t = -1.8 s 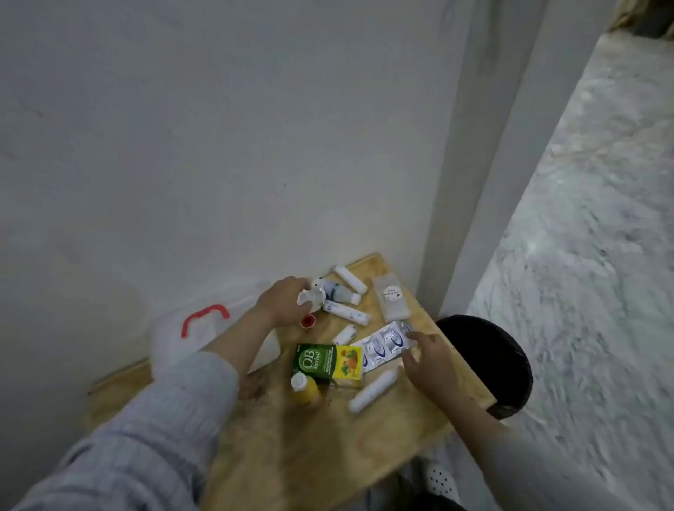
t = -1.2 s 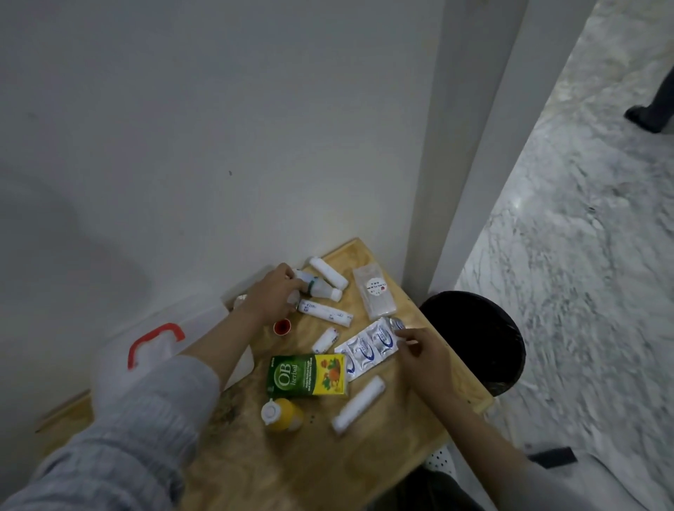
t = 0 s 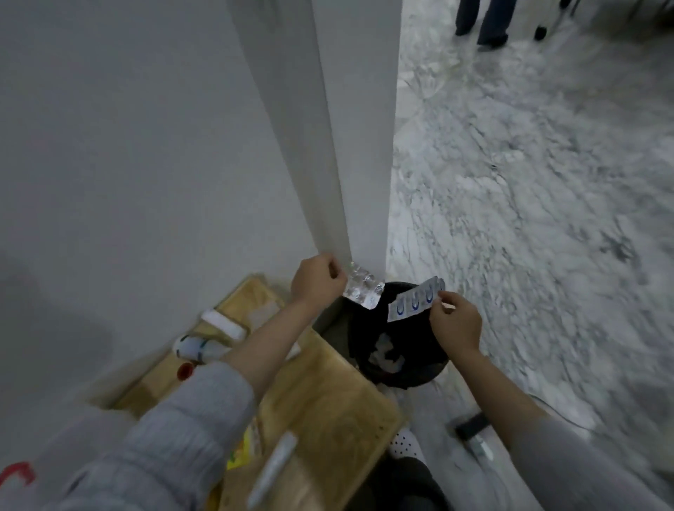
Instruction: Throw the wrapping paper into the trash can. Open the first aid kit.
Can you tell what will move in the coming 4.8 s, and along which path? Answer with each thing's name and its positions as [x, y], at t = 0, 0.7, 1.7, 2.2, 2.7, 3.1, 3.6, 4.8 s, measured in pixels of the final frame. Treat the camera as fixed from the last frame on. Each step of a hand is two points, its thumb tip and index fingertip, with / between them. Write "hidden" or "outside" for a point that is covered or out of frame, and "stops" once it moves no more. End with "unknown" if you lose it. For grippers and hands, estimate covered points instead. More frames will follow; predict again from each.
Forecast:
white first aid kit with red handle: [47, 469] [47, 469] [47, 469] [72, 452] [57, 493] [54, 503] [66, 489] [77, 470]
left hand: [340, 273]/[339, 277] [363, 311]/[355, 300] outside outside outside outside outside outside
right hand: [438, 299]/[436, 300] [429, 337]/[429, 329] outside outside outside outside outside outside

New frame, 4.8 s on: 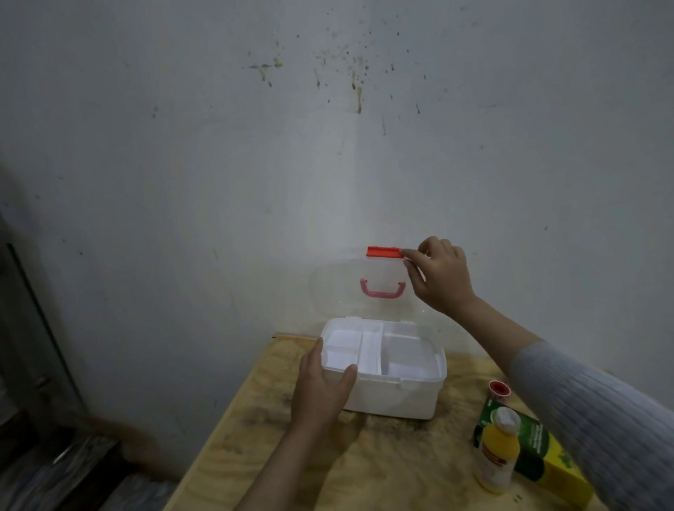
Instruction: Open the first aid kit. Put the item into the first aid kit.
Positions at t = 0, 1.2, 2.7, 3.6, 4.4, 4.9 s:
green and yellow medicine box: [539, 453] [547, 459] [395, 357] [391, 363] stops
right hand: [412, 259]/[410, 251] [569, 456]/[563, 427] [399, 361]/[403, 348] [519, 364]/[520, 357] [633, 455]/[656, 450] [644, 451]/[667, 449]

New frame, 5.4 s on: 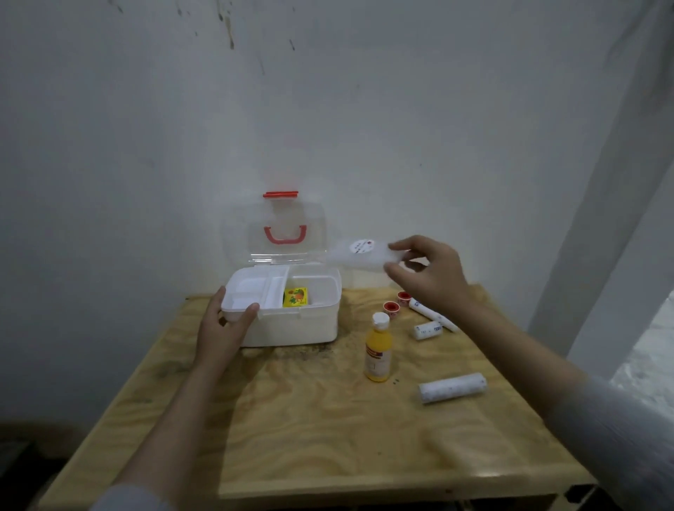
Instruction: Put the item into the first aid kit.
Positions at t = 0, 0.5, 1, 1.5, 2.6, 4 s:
clear plastic case with round sticker: [365, 253] [298, 278] [297, 291] [294, 293] hidden hidden
yellow bottle with white cap: [379, 348] [379, 348] [379, 348] [379, 348] [295, 294] [294, 295]
right hand: [388, 265]/[389, 250] [313, 278]/[314, 266] [302, 302]/[298, 282] [361, 306]/[364, 296] [293, 288]/[293, 272] [375, 273]/[365, 270]

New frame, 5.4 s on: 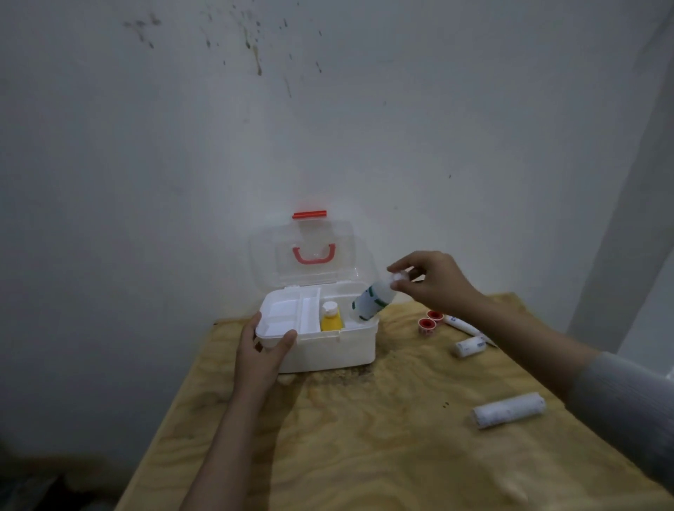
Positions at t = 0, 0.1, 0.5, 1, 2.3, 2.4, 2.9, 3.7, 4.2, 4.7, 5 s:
white bottle with green label: [377, 297] [369, 301] [356, 317] stops
pair of long white gauze rolls: [467, 328] [467, 328] [467, 328] [467, 328] [474, 302] [475, 303] [398, 270] [366, 298] stops
left hand: [293, 331]/[261, 312] [294, 332]/[261, 312] [307, 321]/[271, 295] [310, 327]/[277, 305] [310, 328]/[280, 309] stops
right hand: [392, 282]/[388, 268] [378, 283]/[374, 268] [355, 315]/[349, 296] [427, 316]/[426, 305] [478, 321]/[477, 311] [481, 319]/[479, 309] [413, 277]/[402, 267] [368, 293]/[352, 282] [436, 310]/[427, 302] [422, 330]/[423, 324] [422, 329]/[426, 325]

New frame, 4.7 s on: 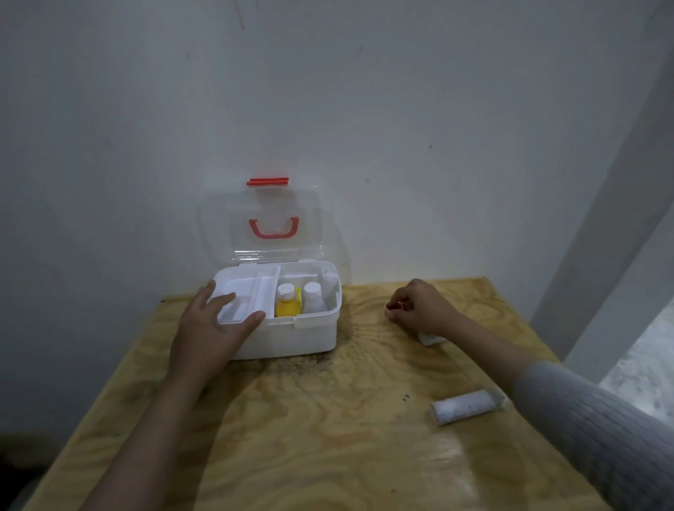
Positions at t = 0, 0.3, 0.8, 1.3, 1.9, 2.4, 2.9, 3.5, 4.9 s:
pair of red medical tape rolls: [394, 309] [397, 308] [364, 259] [245, 265] [234, 285] stops
large white bandage roll: [468, 406] [468, 406] [468, 406] [468, 406] [468, 406] [468, 406] [469, 403] [379, 331] [256, 297]
left hand: [262, 311]/[234, 290] [261, 313]/[234, 291] [261, 313]/[235, 290] [237, 302]/[209, 275] stops
right hand: [389, 316]/[390, 309] [389, 314]/[394, 310] [351, 267]/[359, 260] [231, 273]/[241, 265] [234, 285]/[236, 280] [292, 294]/[286, 285] [472, 416]/[463, 398] [389, 337]/[382, 324] [345, 272]/[339, 262]

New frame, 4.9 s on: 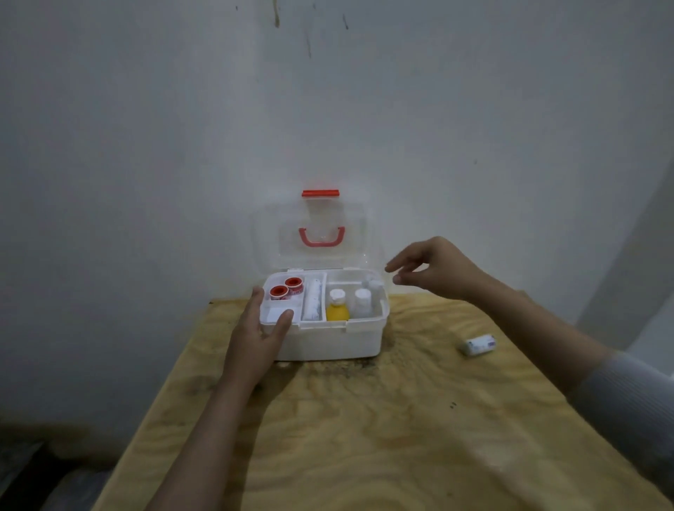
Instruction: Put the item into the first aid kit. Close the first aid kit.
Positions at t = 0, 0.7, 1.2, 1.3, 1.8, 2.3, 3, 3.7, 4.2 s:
small white gauze roll: [480, 345] [468, 335] [345, 277] [317, 279] [280, 311] [281, 309] hidden hidden hidden
left hand: [289, 309]/[259, 283] [286, 310]/[259, 284] [289, 310]/[257, 285] [290, 311]/[258, 285] [292, 312]/[260, 287] [294, 312]/[260, 285] [292, 307]/[282, 284] [290, 309]/[282, 289] [295, 291]/[288, 276]
right hand: [395, 281]/[389, 271] [469, 339]/[463, 329] [349, 279]/[340, 267] [320, 278]/[310, 268] [290, 298]/[280, 287] [334, 207]/[350, 192] [331, 309]/[339, 284] [326, 327]/[339, 284] [333, 312]/[340, 275]

